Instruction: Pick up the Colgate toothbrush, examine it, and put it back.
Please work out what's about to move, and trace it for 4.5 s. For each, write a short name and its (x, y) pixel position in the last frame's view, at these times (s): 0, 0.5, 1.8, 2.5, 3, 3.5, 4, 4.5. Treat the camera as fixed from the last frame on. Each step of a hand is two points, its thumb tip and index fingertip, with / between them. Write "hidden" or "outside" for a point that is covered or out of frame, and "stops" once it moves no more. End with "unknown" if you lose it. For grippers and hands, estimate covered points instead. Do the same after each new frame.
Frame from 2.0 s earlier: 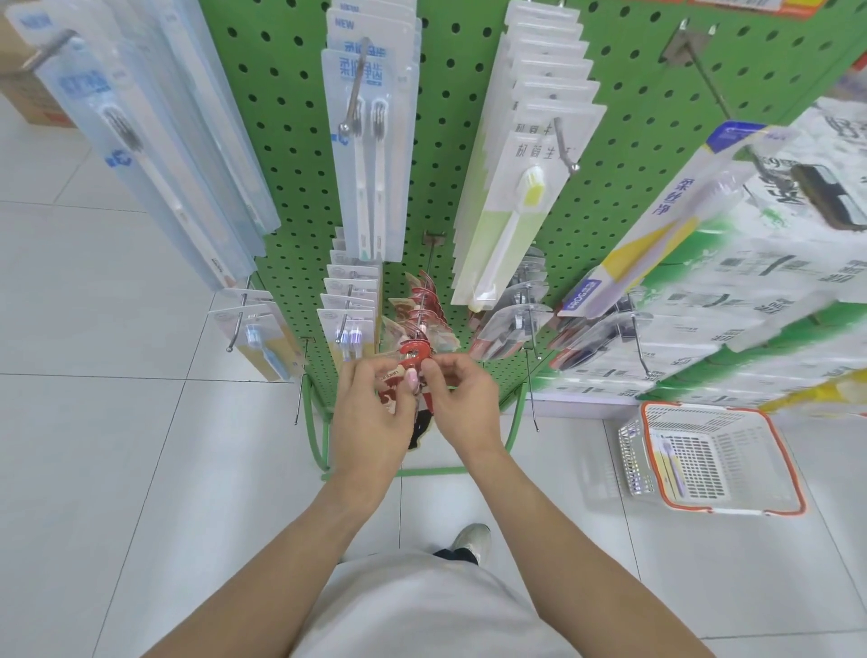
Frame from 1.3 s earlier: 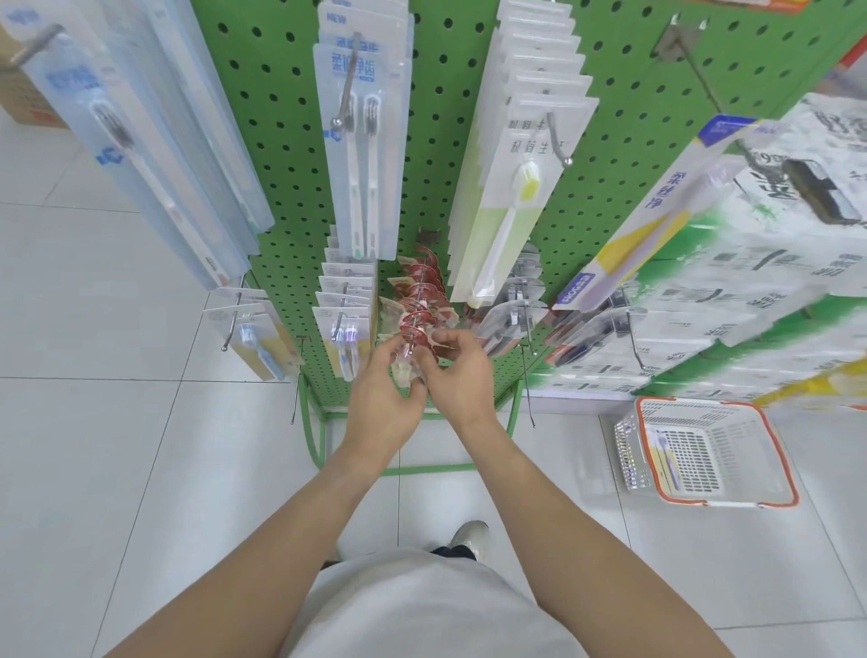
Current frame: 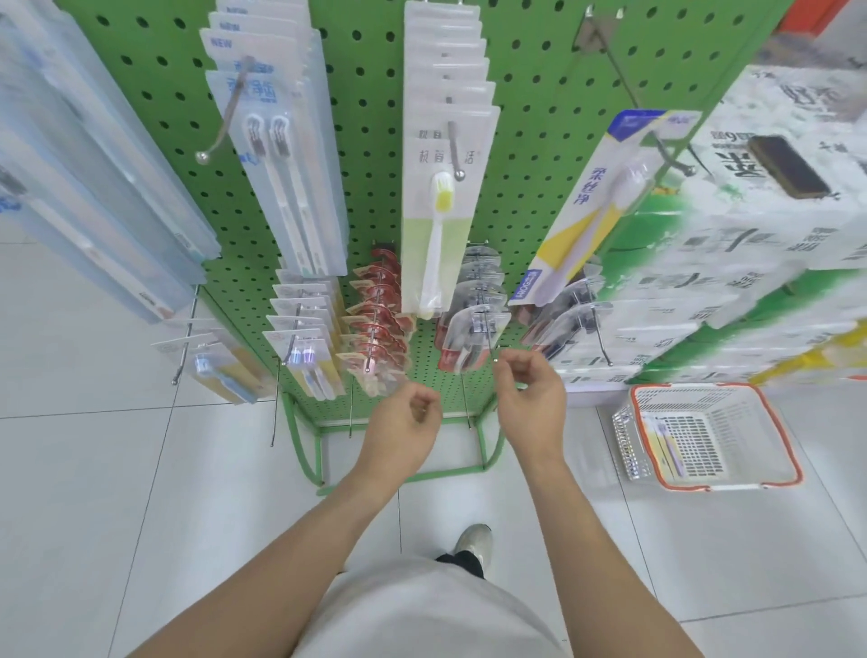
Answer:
Colgate twin pack, white and green brushes: (471, 338) (477, 336) (466, 423) (475, 432) (477, 448) (461, 439) (451, 438) (444, 437)
left hand: (435, 404)/(439, 402) (465, 339)/(456, 328) (451, 395)/(455, 395) (463, 403)/(468, 401) (453, 394)/(459, 384) (431, 408)/(438, 403) (428, 428)/(435, 432) (422, 424)/(424, 437)
right hand: (501, 361)/(498, 359) (495, 343)/(498, 323) (488, 409)/(497, 382) (500, 417)/(508, 402) (489, 431)/(489, 416) (474, 452)/(472, 431) (468, 470)/(466, 440) (469, 485)/(462, 447)

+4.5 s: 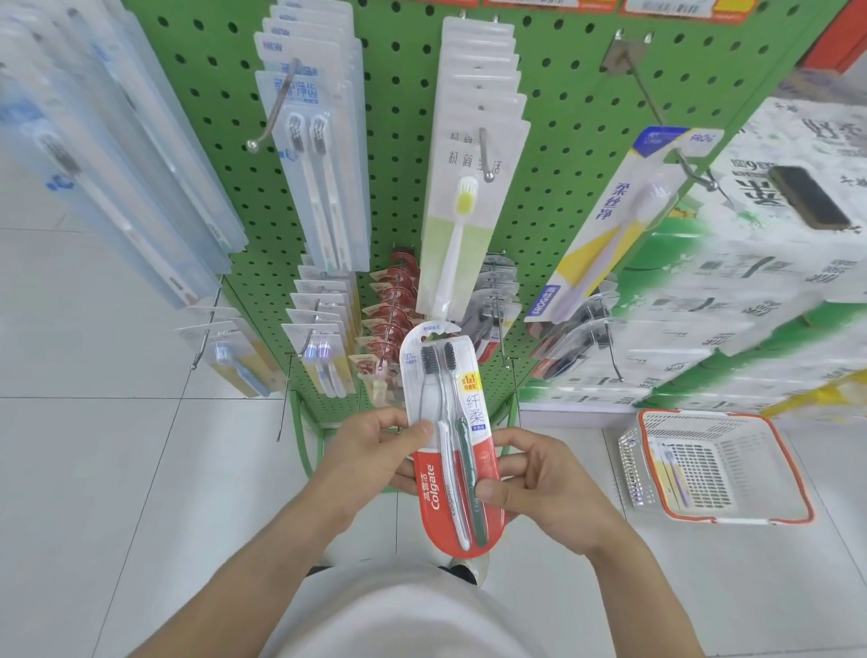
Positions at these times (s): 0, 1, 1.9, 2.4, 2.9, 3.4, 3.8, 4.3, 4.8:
Colgate twin pack, white and green brushes: (452, 438) (442, 437) (431, 463) (437, 462) (445, 467) (448, 455) (435, 426) stops
left hand: (431, 424)/(432, 437) (389, 383)/(402, 359) (404, 395)/(382, 364) (429, 423)/(414, 350) (441, 400)/(428, 364) (436, 428)/(415, 373) (422, 418)/(406, 386) (435, 460)/(430, 422) (431, 471)/(428, 425)
right hand: (475, 488)/(469, 449) (435, 439)/(441, 385) (423, 475)/(448, 411) (452, 437)/(445, 434) (453, 387)/(475, 425) (451, 371)/(487, 418) (437, 432)/(447, 422) (446, 441)/(447, 425) (439, 486)/(443, 435)

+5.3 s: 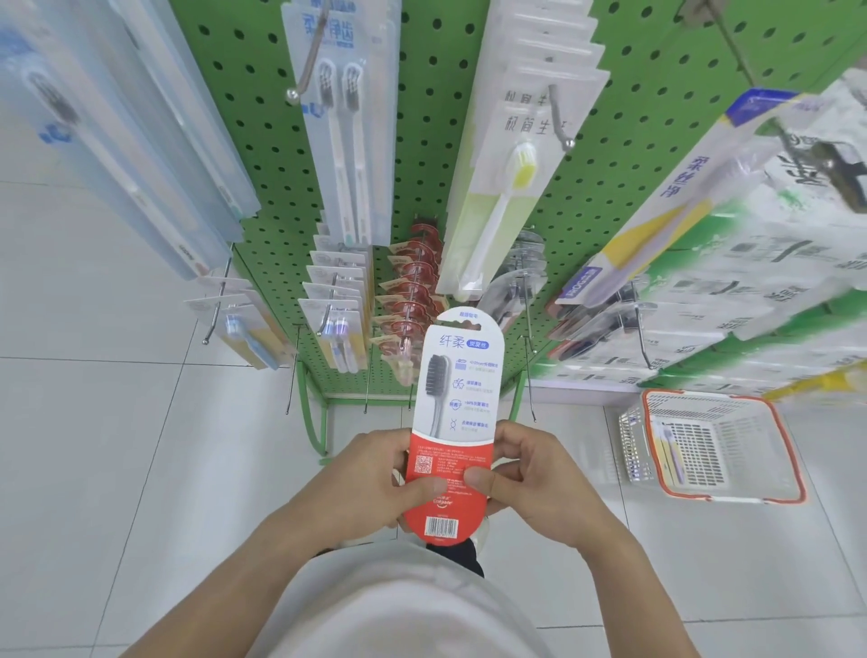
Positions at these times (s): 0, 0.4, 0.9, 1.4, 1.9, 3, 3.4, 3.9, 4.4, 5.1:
Colgate twin pack, white and green brushes: (455, 426) (455, 430) (440, 398) (472, 433) (515, 437) (527, 417) (528, 410) (531, 404) (530, 380) (521, 350)
left hand: (448, 482)/(456, 446) (451, 457)/(436, 412) (450, 402)/(446, 382) (441, 413)/(460, 406) (492, 400)/(503, 340) (499, 397)/(521, 336) (503, 390)/(533, 341) (512, 385)/(528, 331) (512, 384)/(516, 324) (528, 365)/(523, 342)
right hand: (465, 471)/(462, 440) (464, 488)/(466, 462) (453, 471)/(445, 418) (486, 427)/(519, 359) (516, 399)/(558, 346) (526, 396)/(556, 349) (530, 399)/(559, 354) (530, 391)/(561, 350) (521, 378)/(553, 337) (535, 355)/(532, 353)

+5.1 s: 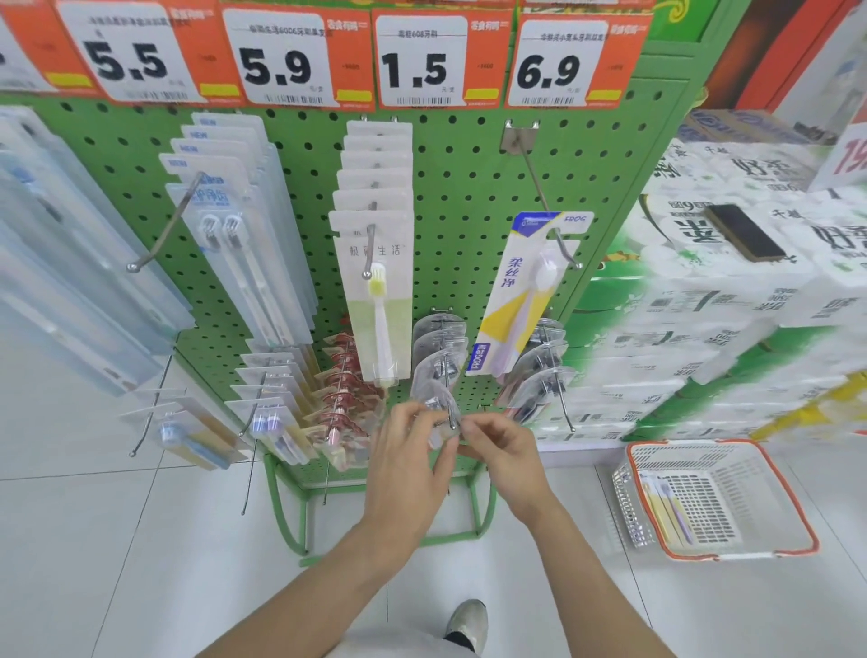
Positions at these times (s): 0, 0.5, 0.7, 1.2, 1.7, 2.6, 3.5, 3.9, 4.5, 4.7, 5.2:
Colgate twin pack, white and green brushes: (446, 426) (450, 421) (451, 424) (449, 416) (451, 418) (448, 410) (426, 415) stops
Colgate twin pack, navy and white brushes: (435, 376) (435, 376) (435, 376) (438, 371) (463, 395) (504, 459) (422, 519) (414, 520) (434, 488) (437, 484) (455, 487)
left hand: (452, 440)/(445, 418) (461, 419)/(451, 400) (458, 420)/(454, 392) (461, 418)/(451, 387) (460, 419)/(449, 387) (460, 416)/(450, 377) (409, 452)/(416, 445) (400, 481)/(408, 476) (410, 504)/(425, 508) (411, 504)/(423, 506) (422, 530)/(439, 517)
right hand: (464, 428)/(458, 427) (481, 407)/(468, 411) (486, 401)/(477, 394) (453, 382)/(457, 386) (454, 382)/(457, 385) (521, 452)/(521, 452) (453, 497)/(457, 486) (447, 497)/(448, 481) (458, 494)/(456, 478) (455, 518)/(455, 492) (473, 520)/(479, 510)

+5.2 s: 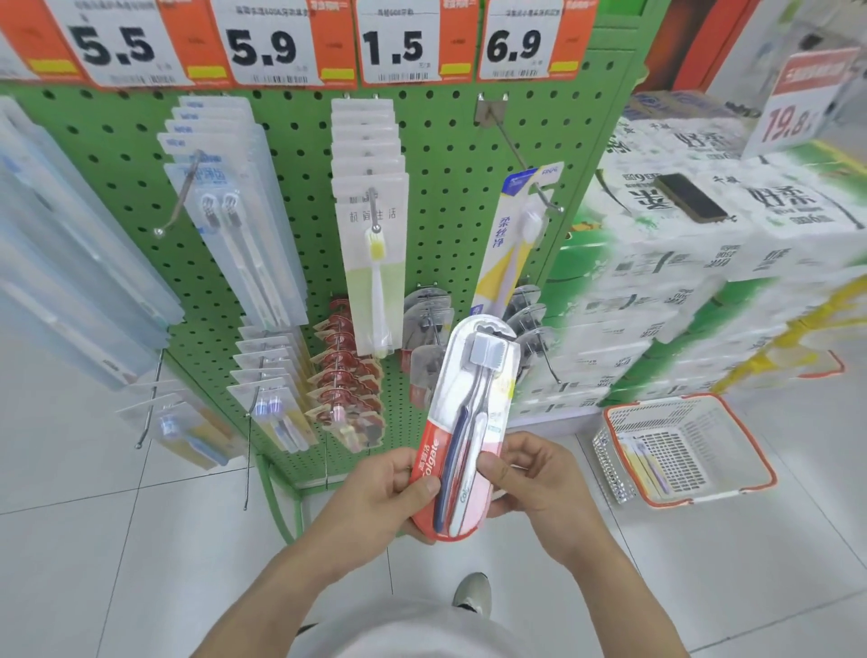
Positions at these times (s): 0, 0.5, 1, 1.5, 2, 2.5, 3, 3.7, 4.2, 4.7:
Colgate twin pack, navy and white brushes: (465, 429) (491, 441) (482, 438) (482, 425) (481, 430) (458, 396) (451, 444) (453, 448) (447, 444) (446, 429)
left hand: (435, 479)/(448, 467) (460, 520)/(477, 464) (459, 479)/(449, 452) (441, 450)/(451, 448) (442, 457)/(443, 443) (486, 421)/(446, 377) (403, 389)/(426, 401) (424, 402)/(431, 396) (424, 406)/(433, 405) (423, 405)/(431, 403)
right hand: (481, 462)/(484, 457) (483, 439)/(477, 423) (489, 420)/(492, 399) (522, 384)/(488, 390) (490, 421)/(486, 398) (453, 459)/(443, 448) (471, 453)/(484, 413) (460, 457)/(474, 415) (479, 414)/(476, 409) (510, 239)/(520, 230)

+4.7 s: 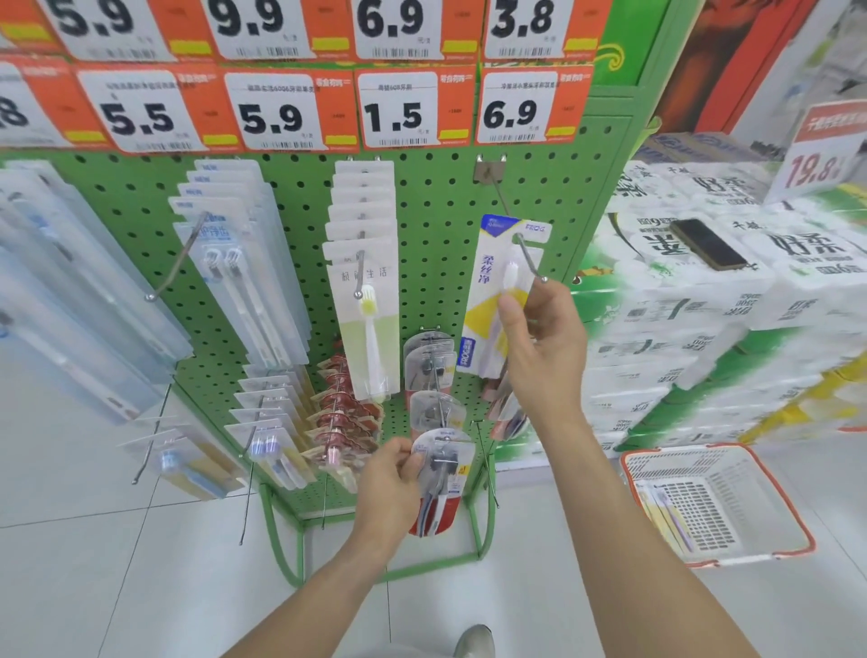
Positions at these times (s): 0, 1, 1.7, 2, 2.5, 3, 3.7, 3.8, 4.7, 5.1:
Colgate twin pack, navy and white brushes: (440, 479) (440, 453) (449, 439) (448, 434) (450, 434) (448, 426) (451, 428) (450, 427) (448, 423) (437, 417)
Colgate twin pack, dark green and white brushes: (431, 366) (431, 366) (431, 366) (427, 365) (454, 379) (450, 373) (459, 390) (459, 394) (527, 377) (534, 477)
yellow, white and blue Frog toothbrush pack: (500, 297) (480, 239) stops
left hand: (418, 452)/(426, 451) (424, 441)/(425, 439) (445, 437)/(445, 428) (453, 434)/(453, 413) (452, 439)/(457, 414) (456, 441)/(459, 411) (456, 444)/(457, 416) (455, 444)/(456, 415) (457, 432)/(457, 419) (516, 436)/(508, 397)
right hand: (505, 296)/(514, 287) (466, 356)/(466, 354) (467, 360)/(459, 347) (448, 355)/(446, 357) (440, 354)/(438, 355) (451, 361)/(449, 362) (463, 370)/(455, 375) (458, 369)/(463, 372) (565, 360)/(580, 389) (601, 415)/(640, 444)

